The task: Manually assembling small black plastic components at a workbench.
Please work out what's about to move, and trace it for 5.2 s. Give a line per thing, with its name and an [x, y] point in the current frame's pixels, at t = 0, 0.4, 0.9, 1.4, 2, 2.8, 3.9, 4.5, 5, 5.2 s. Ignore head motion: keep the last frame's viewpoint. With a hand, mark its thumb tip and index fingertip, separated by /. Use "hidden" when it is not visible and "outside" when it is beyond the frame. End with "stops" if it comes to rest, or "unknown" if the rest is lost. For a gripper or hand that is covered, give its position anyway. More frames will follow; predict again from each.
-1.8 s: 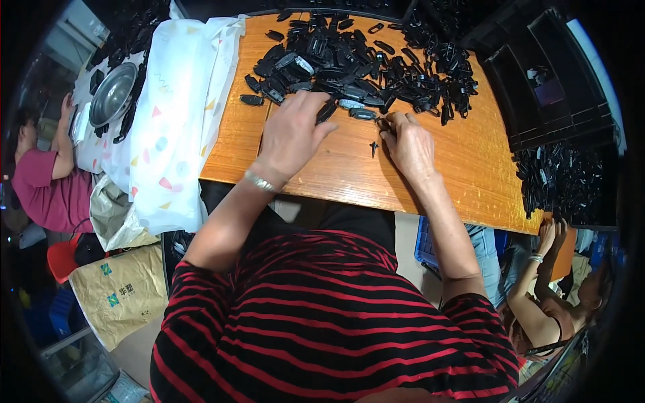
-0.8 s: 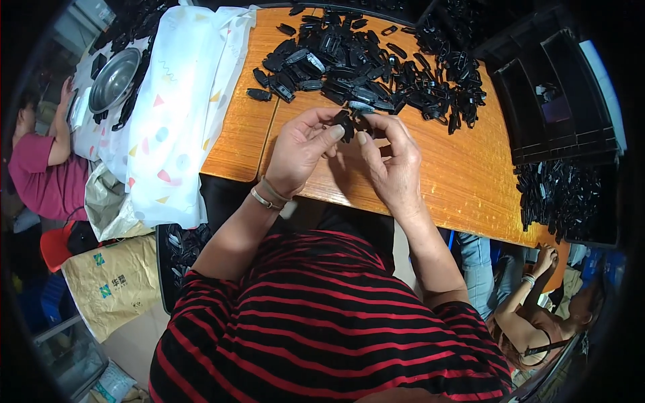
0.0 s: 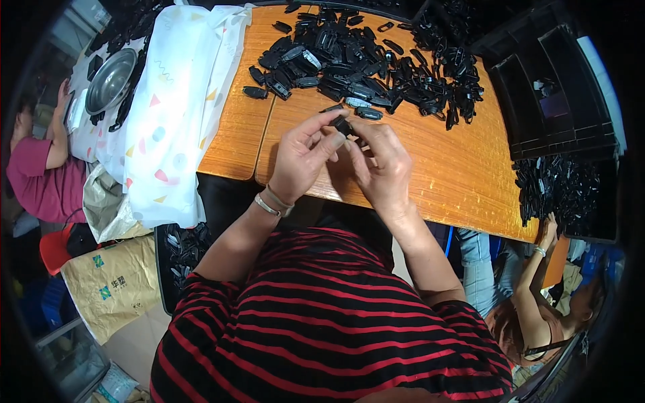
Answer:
black plastic housing: [332, 109] [332, 109] [334, 109] [336, 115] [336, 118] [348, 128] [350, 119] [345, 135] [258, 179] [185, 220]
black oval plastic frame: hidden hidden [394, 104] [388, 113] [404, 112] [368, 114] [360, 127] [352, 140] hidden hidden
left hand: [341, 137]/[344, 115] [337, 143]/[346, 147] [329, 112]/[320, 105] [331, 120]/[325, 109] [336, 121]/[330, 111] [354, 128]/[367, 120] [345, 125]/[349, 111] [345, 133]/[355, 127] [248, 158]/[262, 175] [172, 202]/[185, 211]
right hand: [351, 142]/[354, 122] [327, 166]/[338, 140] [399, 110]/[406, 105] [390, 112]/[398, 106] [405, 121]/[410, 109] [362, 121]/[372, 100] [357, 134]/[359, 118] [336, 150]/[354, 117] [292, 188]/[285, 159] [350, 138]/[350, 120]

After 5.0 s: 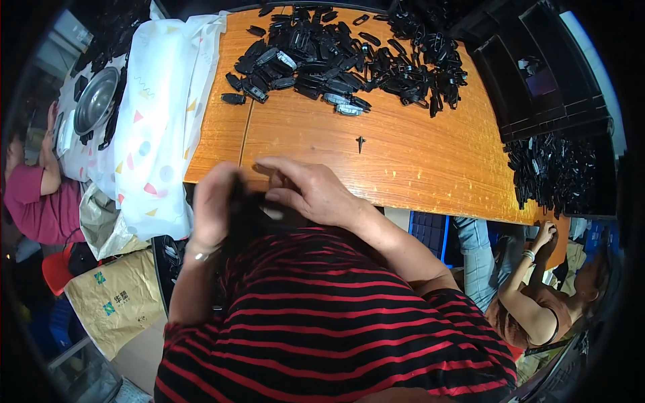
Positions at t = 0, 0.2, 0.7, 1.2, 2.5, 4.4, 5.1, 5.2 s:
black plastic housing: [238, 187] [175, 234] hidden hidden hidden hidden hidden hidden
black plastic housing: hidden hidden hidden [345, 110] [340, 122] [322, 147] hidden hidden
left hand: [228, 167]/[243, 183] [161, 218]/[175, 225] [313, 161]/[305, 136] [217, 204]/[216, 203] [332, 129]/[337, 117] [317, 130]/[329, 135] [328, 114]/[328, 102] [328, 114]/[328, 101]
right hand: [274, 192]/[264, 164] [328, 136]/[327, 118] [294, 162]/[297, 135] [285, 185]/[280, 177] [369, 109]/[369, 94] [309, 155]/[315, 122] [367, 96]/[351, 84] [368, 97]/[348, 85]

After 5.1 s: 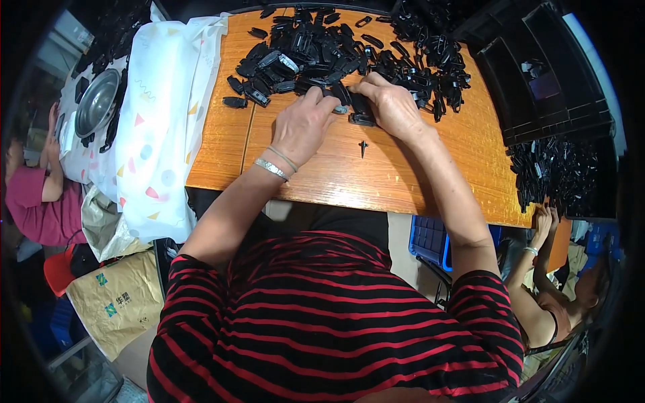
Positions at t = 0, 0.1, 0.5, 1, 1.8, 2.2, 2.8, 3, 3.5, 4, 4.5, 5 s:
black plastic housing: [362, 120] [362, 120] [362, 120] [362, 120] [362, 120] [362, 120] [362, 120] [362, 120] [362, 120] [327, 133] [320, 138] [320, 142]
black plastic housing: [339, 108] [339, 108] [331, 111] [312, 112] [313, 113] [321, 110] [314, 129] [308, 155] hidden hidden hidden hidden
black oval plastic frame: hidden hidden hidden [375, 113] [339, 108] [338, 114] [324, 136] hidden hidden hidden hidden hidden
left hand: [334, 117]/[334, 106] [333, 117]/[334, 104] [330, 118]/[326, 107] [325, 114]/[326, 102] [326, 117]/[330, 100] [321, 119]/[323, 105] [318, 136]/[323, 121] [302, 136]/[313, 146] [206, 207]/[203, 208] [314, 138]/[313, 125] [314, 131]/[324, 127] [320, 142]/[327, 134]
right hand: [373, 99]/[357, 87] [374, 101]/[354, 88] [375, 109]/[355, 91] [372, 106]/[368, 100] [343, 116]/[347, 103] [339, 125]/[343, 109] [322, 148]/[331, 128] [300, 167]/[313, 135] [321, 166]/[328, 149] [330, 140]/[333, 131] [389, 89]/[392, 81] [380, 110]/[386, 98]

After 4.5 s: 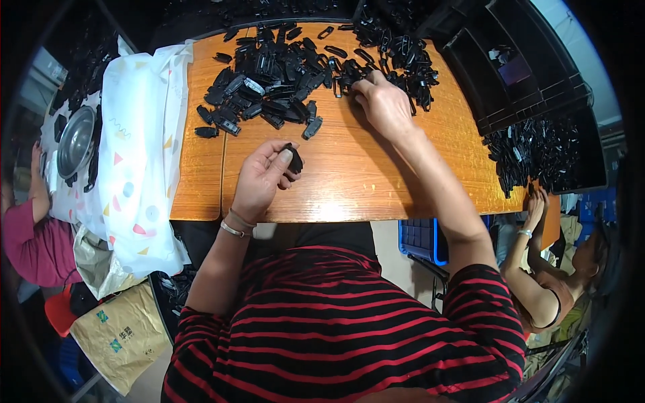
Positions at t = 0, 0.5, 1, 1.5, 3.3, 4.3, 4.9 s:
black plastic housing: [292, 158] [292, 163] [297, 145] [297, 153] hidden hidden hidden
black oval plastic frame: hidden [347, 119] [311, 145] [309, 153] hidden hidden hidden
black plastic housing: [312, 127] [312, 127] [312, 127] [312, 127] [309, 138] [302, 143] [292, 140]
black oval plastic frame: hidden hidden hidden hidden [347, 135] [336, 146] [312, 138]
left hand: [286, 152]/[295, 146] [293, 162]/[300, 152] [297, 152]/[298, 135] [297, 158]/[297, 138] [307, 144]/[303, 134] [303, 147]/[300, 138] [298, 143]/[298, 128]
right hand: [357, 98]/[358, 89] [350, 120]/[355, 107] [308, 154]/[312, 138] [308, 160]/[311, 145] [367, 119]/[364, 108] [350, 150]/[342, 138] [311, 150]/[316, 136]

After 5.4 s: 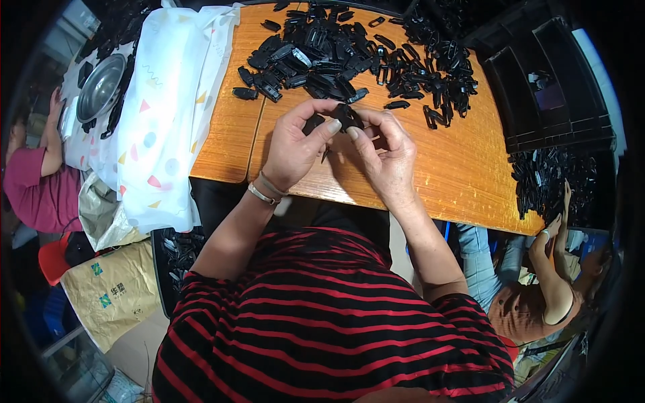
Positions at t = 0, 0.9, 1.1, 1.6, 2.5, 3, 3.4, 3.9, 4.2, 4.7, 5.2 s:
black plastic housing: [340, 115] [301, 159] hidden hidden hidden hidden hidden hidden hidden hidden hidden
black oval plastic frame: [397, 105] [397, 105] [397, 105] [396, 116] [342, 114] [350, 117] [347, 119] [337, 131] hidden hidden hidden
black plastic housing: hidden hidden hidden hidden [328, 118] [337, 120] [334, 118] [327, 126] [333, 145] hidden hidden
black oval plastic frame: hidden hidden hidden hidden hidden hidden hidden hidden hidden [421, 95] [395, 111]
left hand: [337, 124]/[339, 108] [298, 139]/[305, 155] [214, 198]/[212, 201] [306, 106]/[313, 96] [334, 124]/[326, 108] [332, 121]/[335, 107] [330, 123]/[332, 109] [328, 133]/[333, 116] [331, 127]/[340, 138] [321, 85]/[324, 72] [316, 102]/[324, 84]
right hand: [352, 132]/[355, 115] [296, 166]/[308, 138] [315, 160]/[320, 144] [400, 120]/[404, 111] [341, 122]/[350, 107] [346, 124]/[353, 111] [348, 128]/[350, 113] [330, 141]/[338, 130] [316, 154]/[330, 130] [419, 98]/[426, 89] [399, 119]/[406, 113]

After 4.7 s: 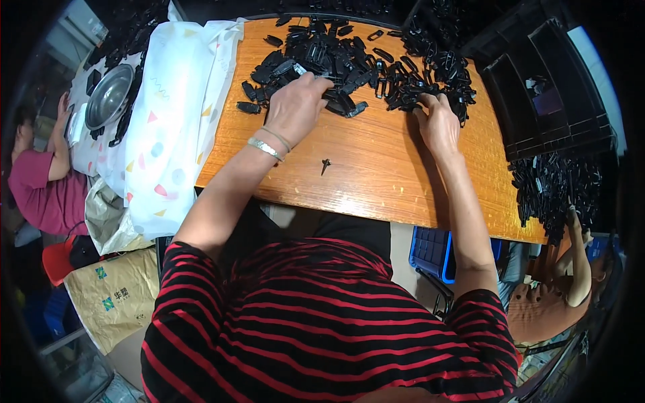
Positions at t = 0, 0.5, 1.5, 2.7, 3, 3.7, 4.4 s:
black plastic housing: hidden [306, 109] [331, 120] [320, 152] hidden hidden hidden
black oval plastic frame: [419, 106] [394, 123] [344, 122] hidden hidden hidden hidden
black oval plastic frame: hidden hidden [429, 127] [429, 127] [429, 127] [408, 137] [389, 148]
left hand: [322, 98]/[324, 86] [317, 115]/[324, 97] [326, 128]/[331, 118] [312, 130]/[327, 148] [222, 176]/[232, 194] [331, 117]/[334, 107] [330, 116]/[319, 109]
right hand: [418, 109]/[424, 100] [398, 130]/[405, 124] [340, 133]/[344, 117] [307, 163]/[319, 135] [331, 163]/[339, 144] [420, 141]/[408, 130] [391, 159]/[391, 141]

